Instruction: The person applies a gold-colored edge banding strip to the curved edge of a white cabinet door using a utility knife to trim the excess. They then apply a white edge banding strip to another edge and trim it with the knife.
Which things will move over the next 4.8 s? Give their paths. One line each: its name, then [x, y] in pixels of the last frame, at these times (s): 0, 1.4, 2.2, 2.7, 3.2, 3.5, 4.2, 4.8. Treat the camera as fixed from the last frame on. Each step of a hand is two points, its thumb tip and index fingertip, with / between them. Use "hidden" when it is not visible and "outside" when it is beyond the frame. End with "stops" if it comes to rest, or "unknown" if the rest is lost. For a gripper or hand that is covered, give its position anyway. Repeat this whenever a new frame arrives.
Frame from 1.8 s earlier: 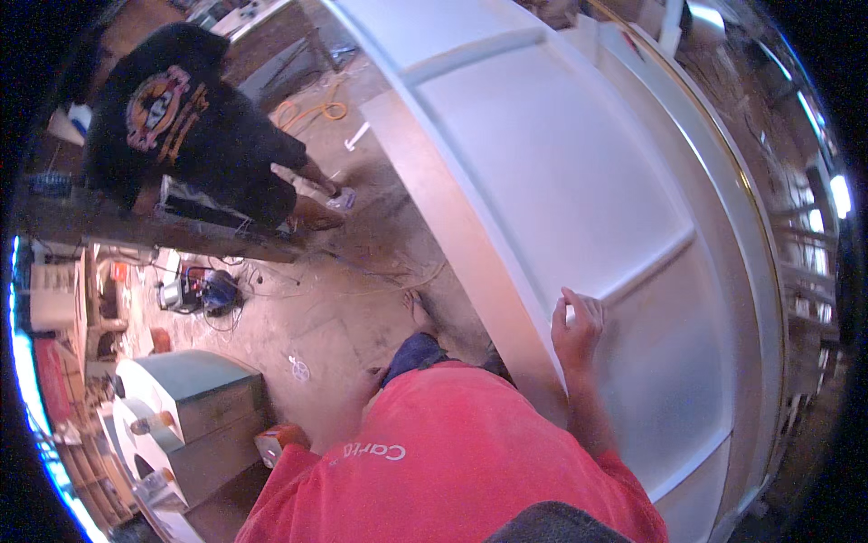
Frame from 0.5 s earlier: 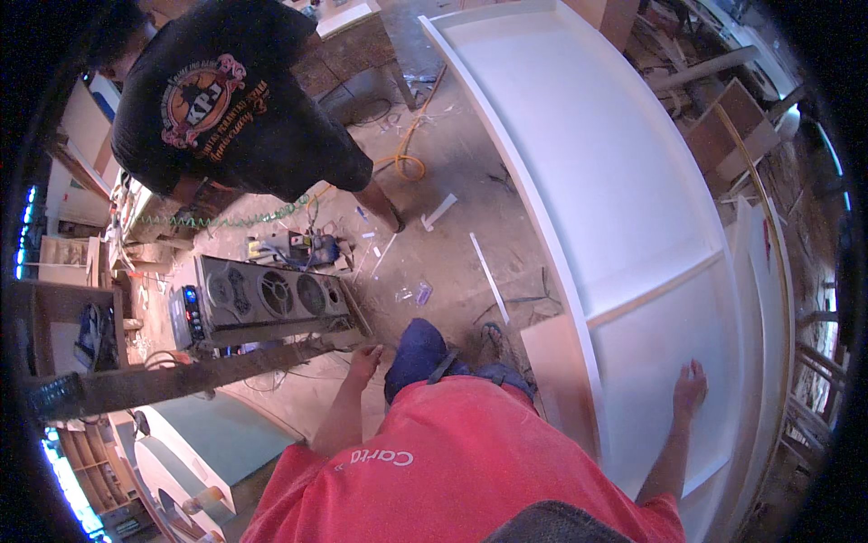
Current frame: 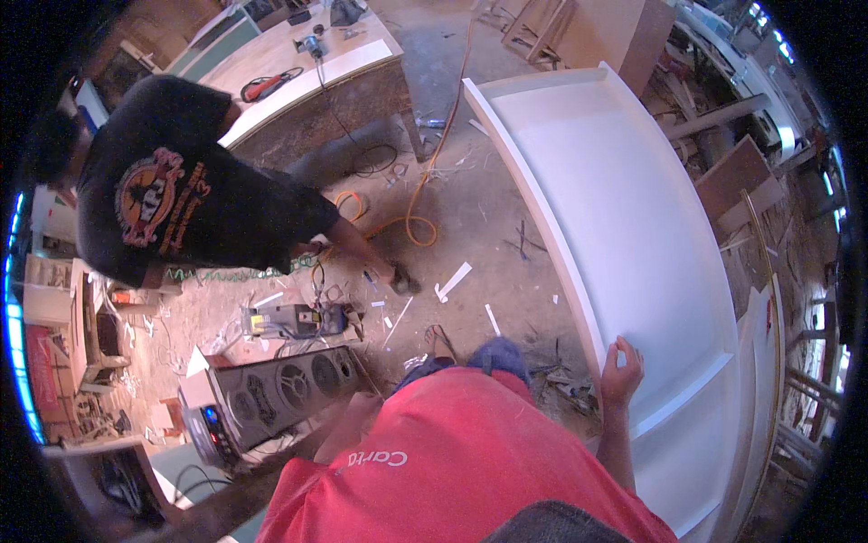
left hand: [383, 394]/[380, 399] [382, 151]/[380, 152] [441, 130]/[439, 130] [482, 115]/[482, 116] [486, 87]/[481, 91] [480, 78]/[477, 81] [558, 60]/[555, 63] [616, 111]/[613, 113]
right hand: [615, 347]/[620, 339] [565, 146]/[557, 149] [515, 130]/[520, 131] [506, 113]/[509, 118] [543, 134]/[536, 135] [605, 84]/[609, 86] [633, 83]/[636, 87] [706, 167]/[706, 173]

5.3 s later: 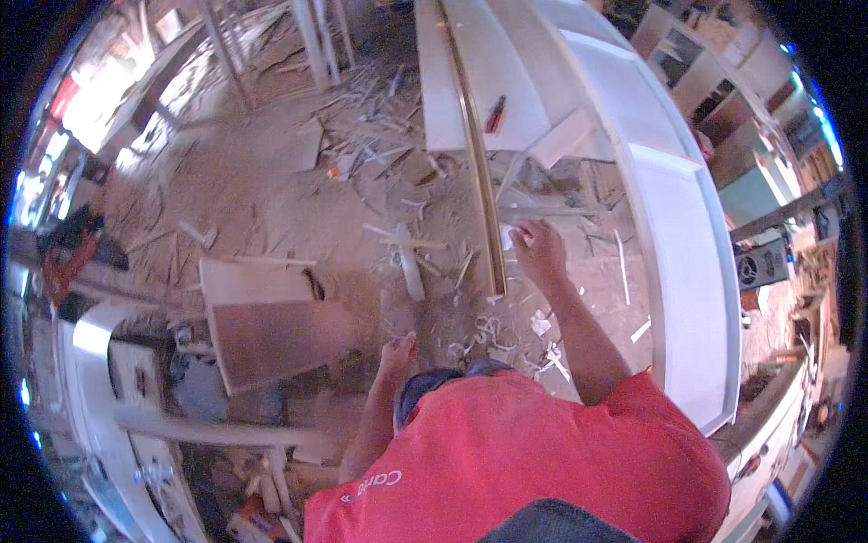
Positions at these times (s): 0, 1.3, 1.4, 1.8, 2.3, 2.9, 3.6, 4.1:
long gold metal channel strip: [465, 102] [472, 90] [469, 85] [473, 84] [455, 69] [357, 21] [454, 95] [469, 91]
long white laminate sheet: [491, 61] [489, 80] [485, 75] [481, 72] [470, 68] [463, 59] [468, 75] [493, 65]
left hand: [412, 337]/[415, 345] [486, 241]/[489, 254] [479, 239]/[483, 251] [479, 227]/[488, 239] [464, 140]/[476, 152] outside [483, 135]/[483, 143] [498, 152]/[495, 162]
right hand: [514, 235]/[519, 226] [490, 163]/[498, 146] [488, 162]/[496, 146] [491, 160]/[495, 147] [488, 157]/[495, 145] [485, 159]/[492, 141] [493, 151]/[502, 145] [481, 125]/[497, 118]

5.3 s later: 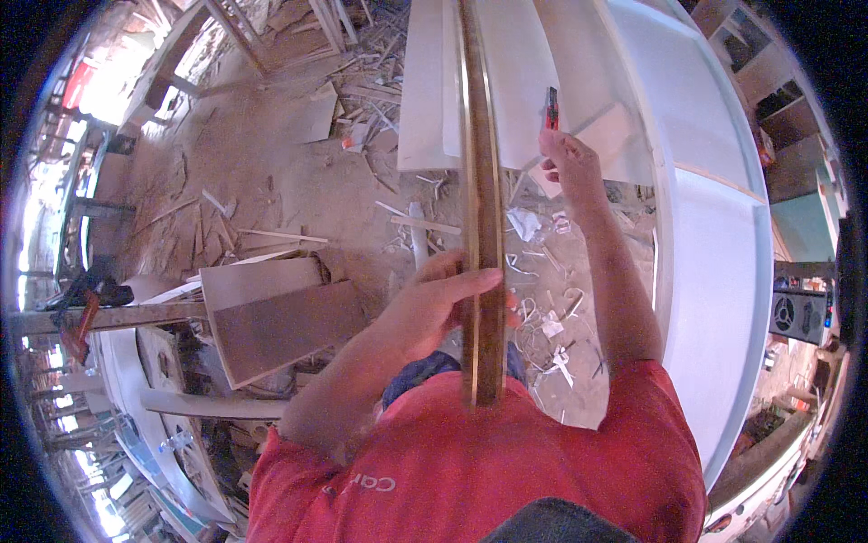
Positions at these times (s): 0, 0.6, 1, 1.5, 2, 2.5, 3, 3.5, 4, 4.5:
long gold metal channel strip: [480, 143] [497, 52] [476, 22] [461, 14] outside outside outside [471, 2] stops
left hand: [491, 271]/[497, 275] [505, 293]/[508, 290] [349, 169]/[357, 178] [400, 39]/[402, 54] outside outside outside/[474, 4] outside/[471, 6] [470, 1]/[477, 12] outside/[469, 14]
right hand: [545, 139]/[542, 139] [495, 127]/[517, 107] [503, 147]/[536, 116] [456, 195]/[486, 181] [462, 217]/[494, 215] [477, 261]/[504, 262] [480, 283]/[505, 288] [475, 301]/[496, 309] [480, 301]/[501, 311] [485, 249]/[511, 262]

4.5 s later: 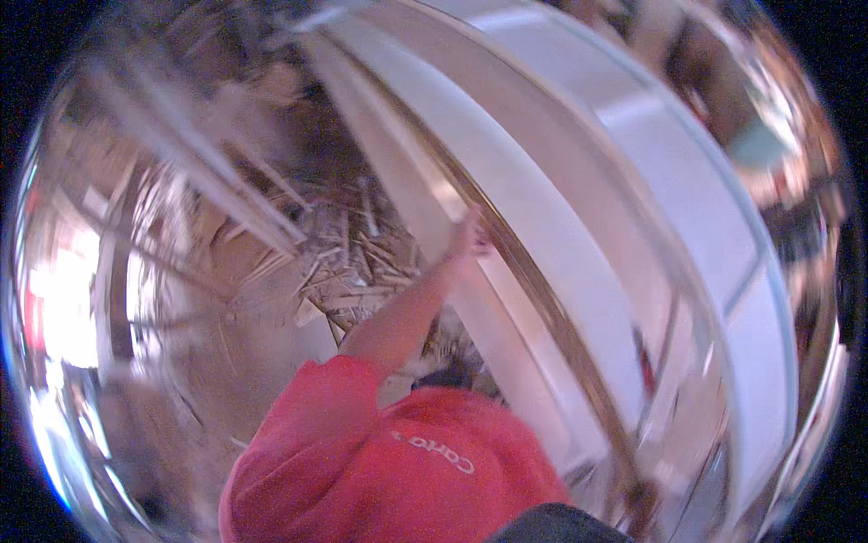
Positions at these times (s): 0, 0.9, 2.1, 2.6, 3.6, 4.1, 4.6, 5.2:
long gold metal channel strip: [491, 224] [533, 335] [497, 268] [506, 295] [525, 335] [524, 332] [467, 139] [467, 139]
red utility knife: [644, 364] [644, 364] [644, 364] [644, 364] [644, 364] [644, 364] [646, 350] [657, 331]
left hand: [471, 208]/[480, 226] [535, 440]/[563, 431] [536, 457]/[576, 445] [541, 457]/[575, 441] [535, 458]/[570, 444] [533, 458]/[569, 454] [542, 404]/[565, 385] [371, 398]/[363, 387]
right hand: [623, 474]/[638, 465] [598, 474]/[616, 472] [595, 469]/[612, 470] [592, 469]/[609, 466] [587, 469]/[606, 465] [590, 471]/[611, 463] [647, 371]/[654, 362] [653, 341]/[658, 345]

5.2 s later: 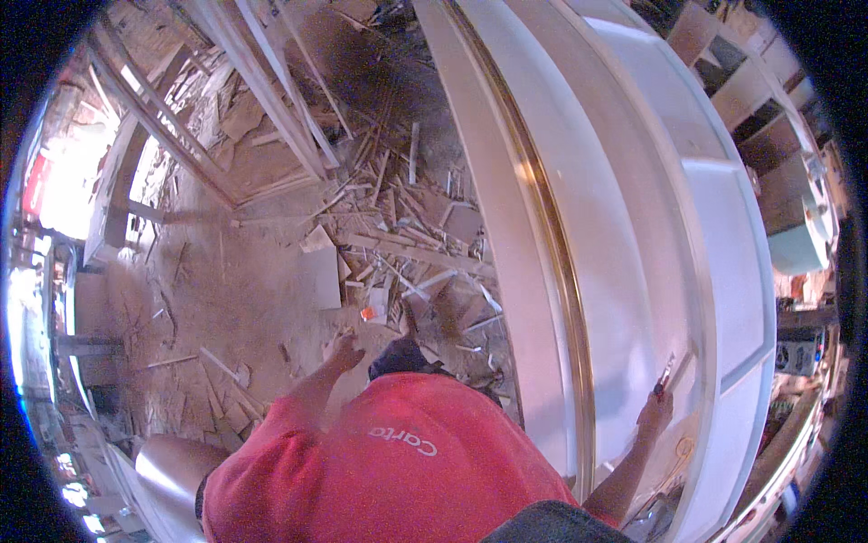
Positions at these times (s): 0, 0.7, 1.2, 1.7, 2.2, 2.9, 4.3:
long gold metal channel strip: [547, 210] [547, 210] [547, 210] [547, 210] [547, 210] [481, 112] [483, 107]
red utility knife: [663, 380] [558, 185] [534, 65] [482, 20] [491, 14] outside outside
left hand: [363, 349]/[358, 335] [349, 275]/[349, 275] [322, 233]/[322, 235] [326, 122]/[324, 123] [375, 3]/[367, 1] outside outside
right hand: [654, 387]/[656, 392] [543, 196]/[545, 201] [519, 65]/[523, 73] [468, 18]/[472, 26] [477, 17]/[484, 18] outside outside

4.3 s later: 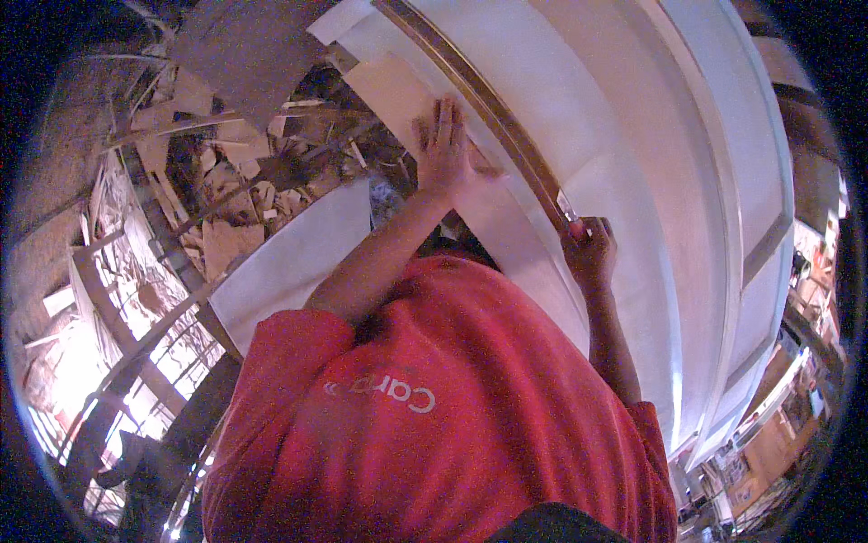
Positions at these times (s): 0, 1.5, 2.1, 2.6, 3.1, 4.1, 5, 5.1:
long gold metal channel strip: [557, 214] [552, 214] [549, 216] [543, 269] stops
red utility knife: [572, 221] [568, 223] [566, 223] [549, 213] [623, 344] [632, 329] [450, 85] [453, 88]
left hand: [504, 177]/[456, 103] [506, 180]/[459, 106] [506, 179]/[458, 103] [490, 177]/[471, 112] [440, 139]/[426, 98] [410, 132]/[386, 101] [432, 55]/[441, 33] [430, 56]/[441, 35]
right hand: [569, 227]/[580, 226] [567, 233]/[576, 231] [567, 227]/[574, 231] [542, 239]/[564, 216] [618, 342]/[621, 347] [617, 329]/[633, 324] [457, 113]/[451, 79] [459, 116]/[454, 79]

